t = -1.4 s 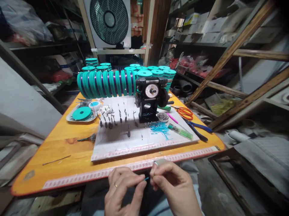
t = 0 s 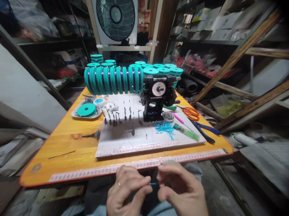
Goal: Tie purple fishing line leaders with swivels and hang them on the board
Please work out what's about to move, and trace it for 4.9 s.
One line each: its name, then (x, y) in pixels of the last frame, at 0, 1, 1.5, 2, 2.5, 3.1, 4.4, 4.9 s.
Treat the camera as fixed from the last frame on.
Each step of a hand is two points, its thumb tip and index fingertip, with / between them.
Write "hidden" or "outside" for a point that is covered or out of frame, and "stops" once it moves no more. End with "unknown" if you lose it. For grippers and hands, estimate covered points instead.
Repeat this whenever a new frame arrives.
purple fishing line leader with dark sinker: (133, 133) (121, 131) (122, 133) (124, 132) (121, 132) (119, 134) (120, 133) (130, 133)
left hand: (148, 185)/(150, 182) (125, 149)/(129, 150) (126, 149)/(129, 151) (126, 151)/(130, 150) (120, 150)/(125, 150) (120, 153)/(125, 151) (124, 153)/(128, 151) (125, 156)/(132, 156)
right hand: (153, 190)/(161, 173) (162, 146)/(157, 142) (148, 157)/(144, 146) (160, 158)/(155, 144) (160, 157)/(155, 145) (160, 158)/(155, 145) (162, 156)/(156, 145) (158, 168)/(153, 153)

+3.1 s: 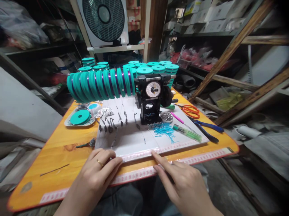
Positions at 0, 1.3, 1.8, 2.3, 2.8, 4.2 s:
purple fishing line leader with dark sinker: (113, 143) (115, 142) (125, 142) (122, 152) (123, 152) (133, 151)
small metal swivel: hidden hidden hidden (141, 187) (139, 196) (131, 198)
left hand: (116, 165)/(121, 162) (119, 165)/(124, 161) (121, 168)/(128, 168) (134, 188)/(139, 190) (140, 197)/(137, 188) unknown
right hand: (160, 167)/(154, 152) (161, 165)/(154, 152) (158, 180)/(151, 163) (151, 192)/(144, 191) (149, 200)/(143, 201) (142, 190)/(135, 196)

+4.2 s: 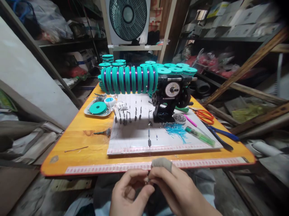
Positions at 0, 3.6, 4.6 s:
purple fishing line leader with dark sinker: (149, 143) (159, 144) (166, 145)
right hand: (157, 177)/(150, 181) (180, 177)/(169, 181) (176, 191)/(168, 195)

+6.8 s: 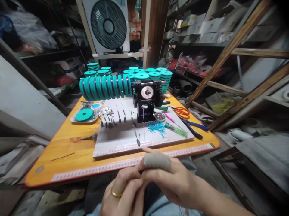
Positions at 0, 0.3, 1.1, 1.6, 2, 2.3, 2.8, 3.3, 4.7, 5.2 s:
purple fishing line leader with dark sinker: (138, 142) (136, 137) (143, 140) (140, 137) (144, 141) (141, 133) (147, 140) (138, 141) (142, 140) (143, 134)
left hand: (136, 179)/(144, 184) (135, 167)/(142, 169) (144, 166)/(139, 178) (144, 171)/(148, 178) (147, 169)/(143, 182) (142, 176)/(152, 180) (145, 170)/(144, 181) (143, 171)/(141, 183) (143, 171)/(142, 183) (142, 175)/(150, 180)
right hand: (150, 176)/(144, 183) (146, 153)/(138, 157) (144, 173)/(148, 177) (147, 153)/(141, 154) (147, 176)/(145, 177) (144, 152)/(140, 155) (145, 172)/(143, 172) (151, 179)/(148, 184) (148, 168)/(142, 170) (142, 157)/(139, 164)

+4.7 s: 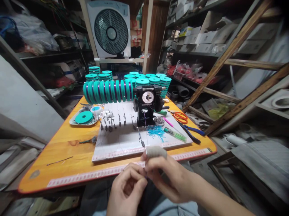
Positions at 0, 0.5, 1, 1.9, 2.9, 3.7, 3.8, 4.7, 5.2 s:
purple fishing line leader with dark sinker: (143, 144) (144, 137) (138, 147) (138, 145) (140, 143) (139, 143) (141, 142) stops
left hand: (144, 175)/(143, 187) (143, 180)/(151, 184) (143, 175)/(141, 187) (132, 177)/(140, 180) (142, 156)/(143, 157) (143, 165)/(144, 166) (143, 164)/(143, 164) (140, 167)/(138, 158) (142, 165)/(141, 167)
right hand: (149, 172)/(144, 174) (144, 161)/(141, 168) (149, 183)/(148, 186) (147, 171)/(138, 167) (151, 166)/(147, 167) (149, 164)/(144, 163) (148, 165)/(144, 164) (147, 166)/(141, 163) (147, 169)/(141, 164)

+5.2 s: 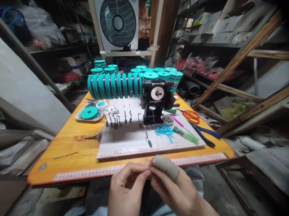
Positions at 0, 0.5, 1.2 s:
left hand: (150, 169)/(148, 171) (139, 168)/(142, 159) (142, 168)/(149, 169)

